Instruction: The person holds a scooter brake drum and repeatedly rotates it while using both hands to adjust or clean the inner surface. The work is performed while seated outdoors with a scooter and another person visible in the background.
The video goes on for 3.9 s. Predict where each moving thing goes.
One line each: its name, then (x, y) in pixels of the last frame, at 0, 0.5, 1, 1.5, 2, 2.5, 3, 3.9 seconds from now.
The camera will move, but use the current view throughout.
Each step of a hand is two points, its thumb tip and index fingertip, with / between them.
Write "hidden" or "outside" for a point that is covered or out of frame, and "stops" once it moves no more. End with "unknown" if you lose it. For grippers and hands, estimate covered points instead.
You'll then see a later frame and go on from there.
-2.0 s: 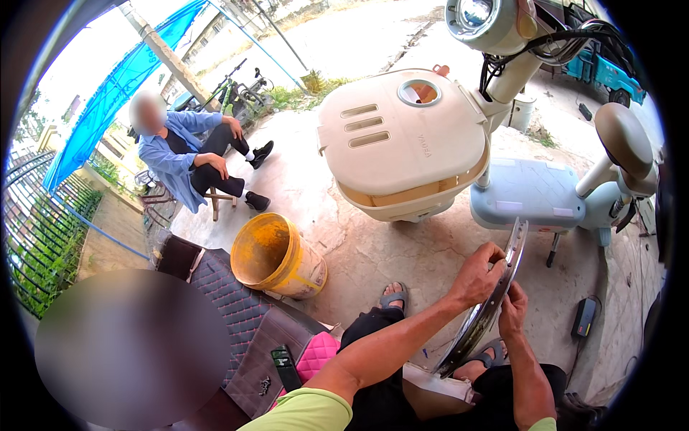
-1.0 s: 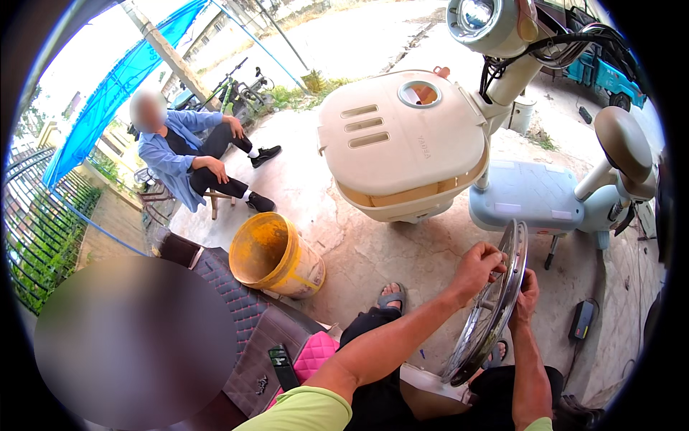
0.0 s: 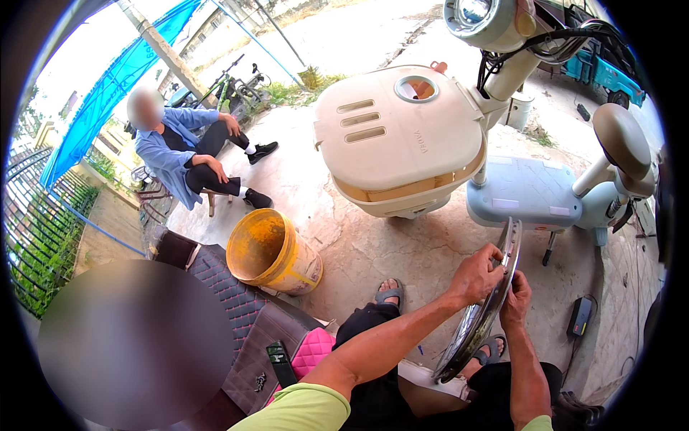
left hand: (502, 268)/(497, 261) (501, 269)/(497, 262) (501, 268)/(497, 260) (501, 278)/(506, 271) (504, 276)/(507, 270) (505, 275)/(506, 271) (505, 276)/(507, 271) (508, 284)/(509, 278)

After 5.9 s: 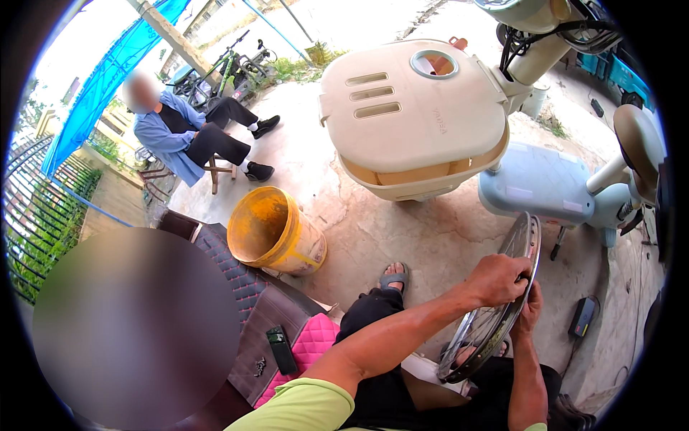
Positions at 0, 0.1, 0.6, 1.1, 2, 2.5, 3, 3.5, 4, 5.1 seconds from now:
left hand: (525, 281)/(525, 275) (524, 280)/(525, 275) (522, 282)/(522, 276) (522, 282)/(523, 275) (523, 282)/(521, 278) (521, 254)/(520, 255) (520, 265)/(512, 262) (524, 275)/(515, 270) (524, 279)/(523, 258) (519, 278)/(517, 258)

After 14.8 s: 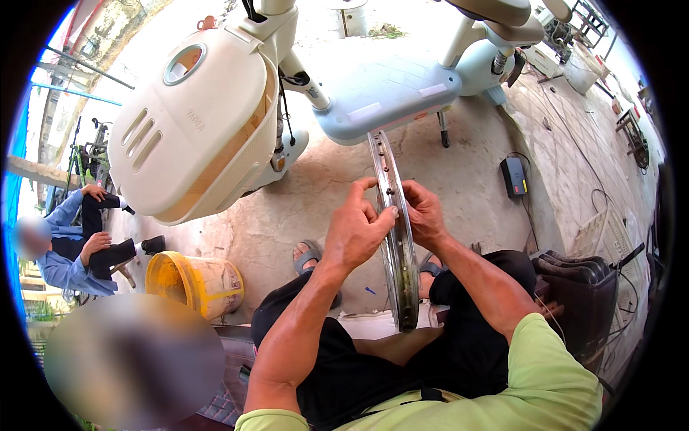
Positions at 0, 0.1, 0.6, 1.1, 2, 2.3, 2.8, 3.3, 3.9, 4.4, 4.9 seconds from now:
chrome spoked wheel rim: (395, 231) (396, 230) (389, 215) (388, 225) (376, 243) (373, 244) (382, 235) (382, 232) (386, 232) (390, 230) (391, 214)
left hand: (390, 211)/(374, 186) (390, 211)/(373, 186) (384, 214)/(371, 187) (390, 216)/(391, 208) (383, 216)/(380, 213) (381, 203)/(376, 202) (341, 187)/(353, 194) (370, 195)/(362, 198) (378, 196)/(371, 201) (387, 201)/(384, 206) (382, 212)/(378, 217)
right hand: (393, 194)/(388, 191) (394, 194)/(386, 191) (390, 211)/(383, 203) (397, 213)/(388, 204) (390, 217)/(383, 209) (389, 217)/(382, 211) (383, 221)/(374, 213) (392, 213)/(380, 205) (388, 195)/(388, 187) (388, 198)/(388, 191) (391, 205)/(392, 196)

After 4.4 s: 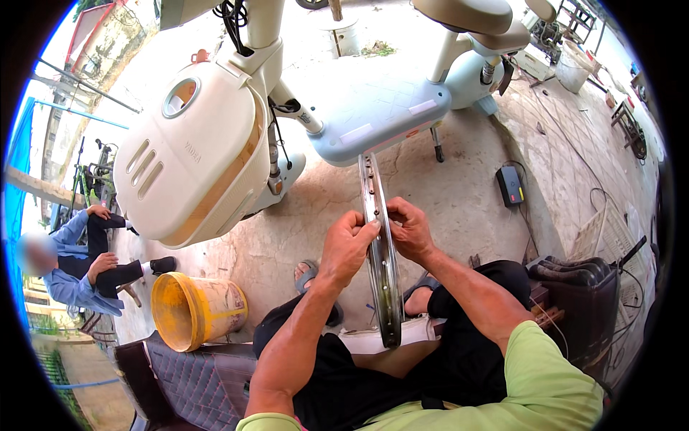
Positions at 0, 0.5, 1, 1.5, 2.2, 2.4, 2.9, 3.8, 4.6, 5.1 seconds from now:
chrome spoked wheel rim: (381, 249) (381, 233) stops
left hand: (376, 222)/(374, 226) (372, 232)/(369, 237) stops

